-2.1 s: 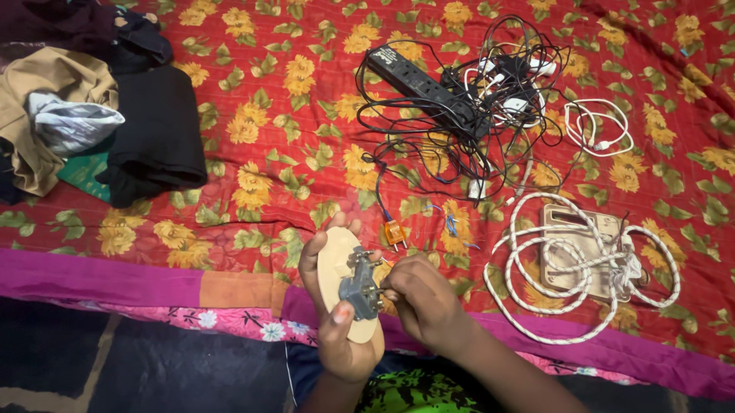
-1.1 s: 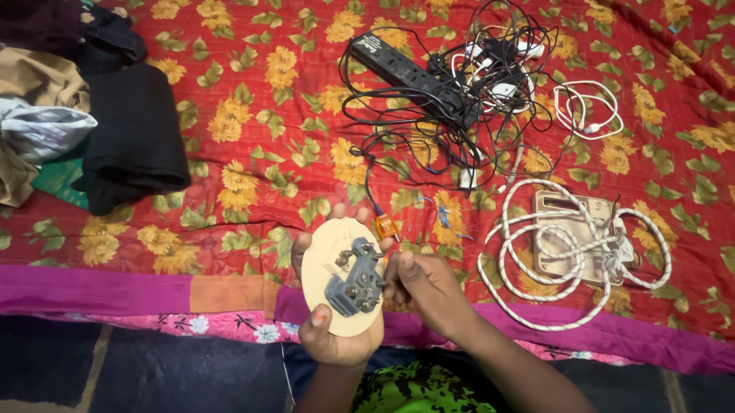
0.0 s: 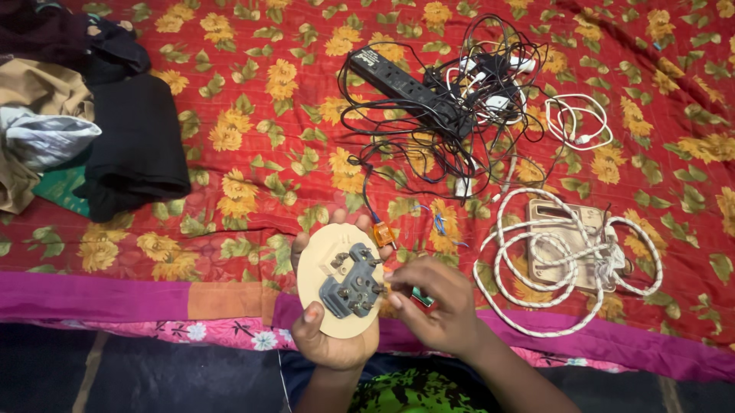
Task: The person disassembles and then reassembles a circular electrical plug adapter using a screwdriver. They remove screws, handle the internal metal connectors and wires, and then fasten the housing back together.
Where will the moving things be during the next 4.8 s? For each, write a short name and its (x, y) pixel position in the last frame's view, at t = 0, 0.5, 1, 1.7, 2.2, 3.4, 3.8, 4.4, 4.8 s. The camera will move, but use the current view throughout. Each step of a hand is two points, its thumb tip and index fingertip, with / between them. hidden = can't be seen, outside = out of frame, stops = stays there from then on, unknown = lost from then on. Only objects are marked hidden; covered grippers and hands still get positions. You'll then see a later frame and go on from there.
round beige socket plate with grey terminal block: (341, 281) (342, 281) (344, 282) (348, 284) (351, 288) (357, 292) (354, 318) (332, 312) (195, 325)
left hand: (314, 308)/(303, 232) (318, 306)/(310, 229) (313, 308)/(312, 230) (297, 310)/(314, 233) (300, 317)/(315, 239) (325, 325)/(327, 242) (359, 370)/(334, 303) (321, 378)/(304, 295) (151, 392)/(124, 291)
right hand: (392, 294)/(391, 282) (393, 295)/(394, 283) (388, 305)/(396, 289) (386, 315)/(398, 304) (395, 325)/(396, 307) (400, 317)/(404, 302) (397, 315)/(400, 308) (400, 300)/(400, 284) (347, 257)/(351, 252)

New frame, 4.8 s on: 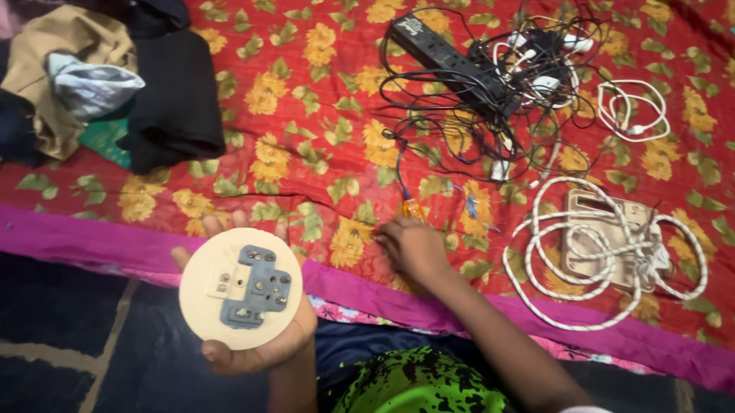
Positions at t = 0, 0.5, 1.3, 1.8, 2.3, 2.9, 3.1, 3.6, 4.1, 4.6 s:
round beige socket plate with grey terminal block: (241, 288) (300, 270) (383, 263) (409, 270) (420, 172) (405, 173) (411, 178) (397, 140) (401, 94) (388, 101)
left hand: (202, 346)/(178, 249) (271, 327)/(246, 222) (360, 291)/(393, 200) (405, 322)/(357, 195) (420, 212)/(382, 115) (382, 184)/(380, 116) (397, 190)/(389, 120) (355, 132)/(379, 81) (371, 88)/(382, 20) (359, 108)/(360, 29)
right hand: (380, 239)/(383, 234) (382, 248)/(383, 246) (483, 291)/(492, 279) (466, 288)/(471, 271) (436, 199)/(440, 192) (435, 206)/(434, 195) (426, 203)/(437, 203) (428, 182)/(422, 158) (417, 122)/(427, 129) (420, 138)/(420, 126)

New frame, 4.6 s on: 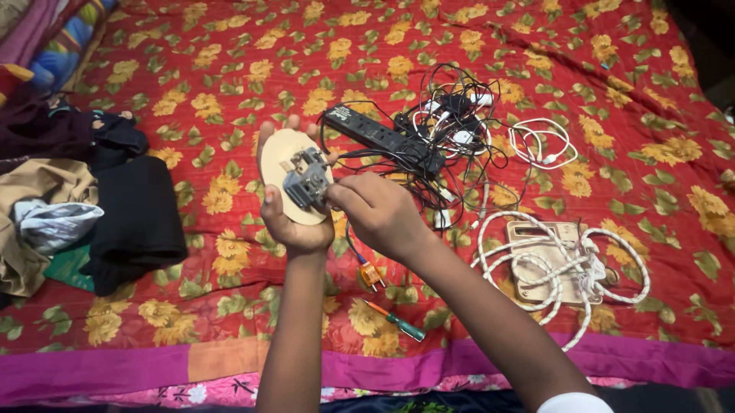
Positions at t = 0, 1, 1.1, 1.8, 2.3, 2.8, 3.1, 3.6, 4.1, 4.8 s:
round beige socket plate with grey terminal block: (297, 177) (309, 196) (311, 197) (339, 192) (194, 74) (170, 106) (107, 69) (115, 118) (322, 251) (332, 258)
left hand: (268, 188)/(265, 126) (292, 209)/(282, 142) (298, 210)/(287, 143) (356, 211)/(330, 140) (159, 90)/(139, 34) (161, 131)/(104, 70) (104, 110)/(72, 65) (161, 165)/(53, 110) (263, 279)/(288, 183) (300, 276)/(310, 192)
right hand: (336, 200)/(331, 191) (341, 222)/(343, 211) (341, 222)/(343, 214) (360, 197)/(357, 215) (313, 349)/(284, 353) (308, 314)/(273, 353) (306, 357)/(277, 361) (329, 303)/(330, 361) (384, 255)/(379, 235) (377, 274)/(379, 263)

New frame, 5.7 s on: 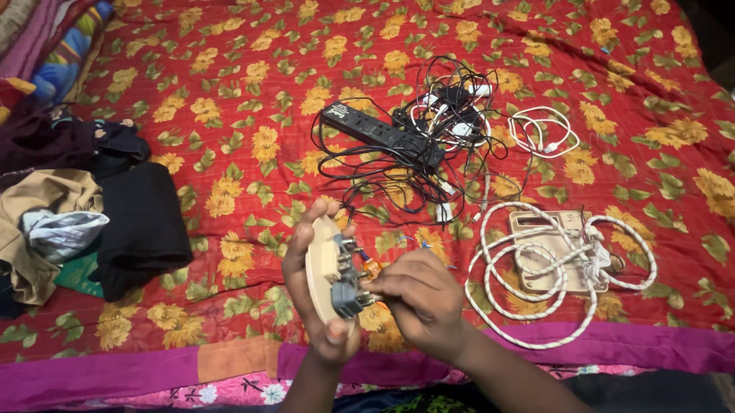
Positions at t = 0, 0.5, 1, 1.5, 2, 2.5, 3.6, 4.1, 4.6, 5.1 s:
round beige socket plate with grey terminal block: (334, 282) (312, 255) (313, 266) (311, 284) (311, 289) (305, 285) (303, 300) (296, 300) (293, 294) (286, 298)
orange and green screwdriver: hidden hidden (399, 301) (408, 329) (396, 328) (397, 328) (386, 321) (376, 313) (370, 312) (361, 308)
left hand: (340, 323)/(306, 228) (249, 274)/(286, 200) (246, 285)/(287, 207) (252, 316)/(284, 228) (266, 331)/(288, 237) (252, 324)/(278, 231) (291, 346)/(290, 254) (287, 336)/(286, 248) (268, 312)/(281, 237) (245, 312)/(273, 235)
right hand: (385, 290)/(371, 282) (376, 305)/(377, 277) (405, 310)/(413, 303) (424, 348)/(410, 317) (410, 344)/(395, 314) (407, 340)/(395, 310) (391, 336)/(381, 318) (382, 324)/(367, 307) (378, 329)/(360, 306) (390, 322)/(347, 300)

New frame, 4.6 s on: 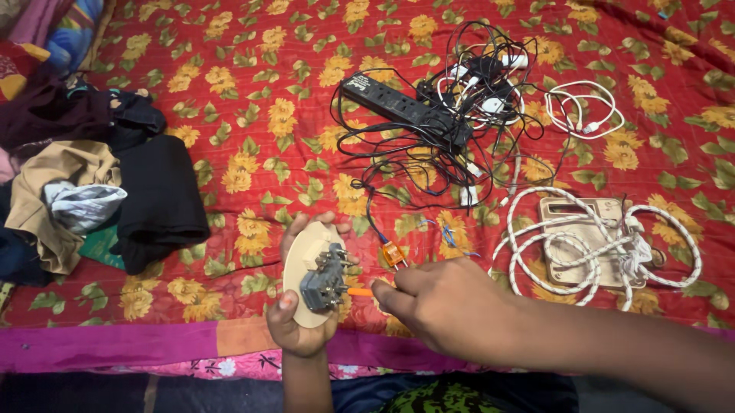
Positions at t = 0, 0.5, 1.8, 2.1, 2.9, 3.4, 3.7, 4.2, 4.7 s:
round beige socket plate with grey terminal block: (315, 274) (307, 278) (319, 301) (324, 300) (326, 291) (330, 289) (305, 286) (310, 298) (320, 299)
orange and green screwdriver: (393, 295) (384, 292) (414, 334) (414, 330) (407, 315) (404, 304) (430, 313) (407, 325) (410, 325)
left hand: (289, 292)/(302, 215) (266, 292)/(294, 213) (272, 358)/(271, 259) (284, 351)/(285, 251) (299, 320)/(313, 231) (274, 289)/(324, 225) (261, 325)/(277, 228) (283, 345)/(285, 242) (305, 345)/(304, 243)
right hand: (401, 313)/(382, 289) (415, 307)/(371, 284) (424, 355)/(409, 322) (428, 349)/(410, 322) (427, 343)/(395, 314) (409, 269)/(425, 283) (428, 330)/(417, 298) (415, 343)/(391, 309) (419, 344)/(394, 311)

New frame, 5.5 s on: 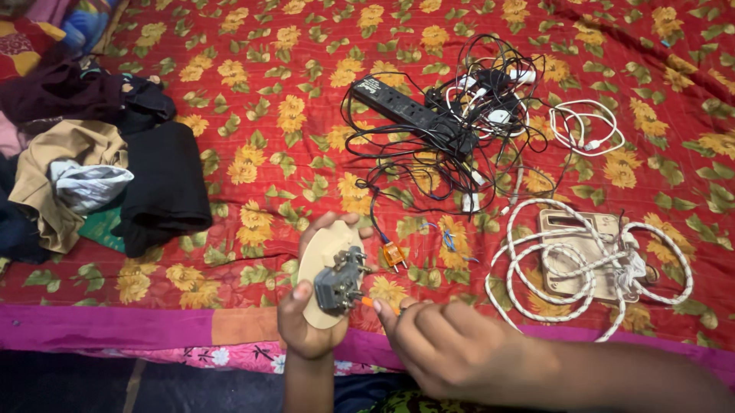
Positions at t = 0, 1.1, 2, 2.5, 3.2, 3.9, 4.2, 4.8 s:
round beige socket plate with grey terminal block: (330, 274) (331, 302) (323, 305) (341, 295) (351, 294) (356, 290) stops
orange and green screwdriver: (397, 312) (419, 330) (407, 317) (422, 322) (410, 324) (421, 330) (412, 329) (419, 325)
left hand: (302, 282)/(332, 213) (296, 363)/(287, 272) (298, 360)/(283, 272) (283, 326)/(313, 238) (315, 324)/(334, 233) (309, 308)/(337, 230) (325, 313)/(343, 231) (316, 289)/(350, 223)
right hand: (416, 317)/(388, 306) (426, 342)/(415, 317) (404, 327)/(406, 311) (431, 300)/(425, 309) (396, 332)/(383, 306) (385, 323)/(387, 306) (384, 323)/(385, 302) (386, 320)/(385, 299)

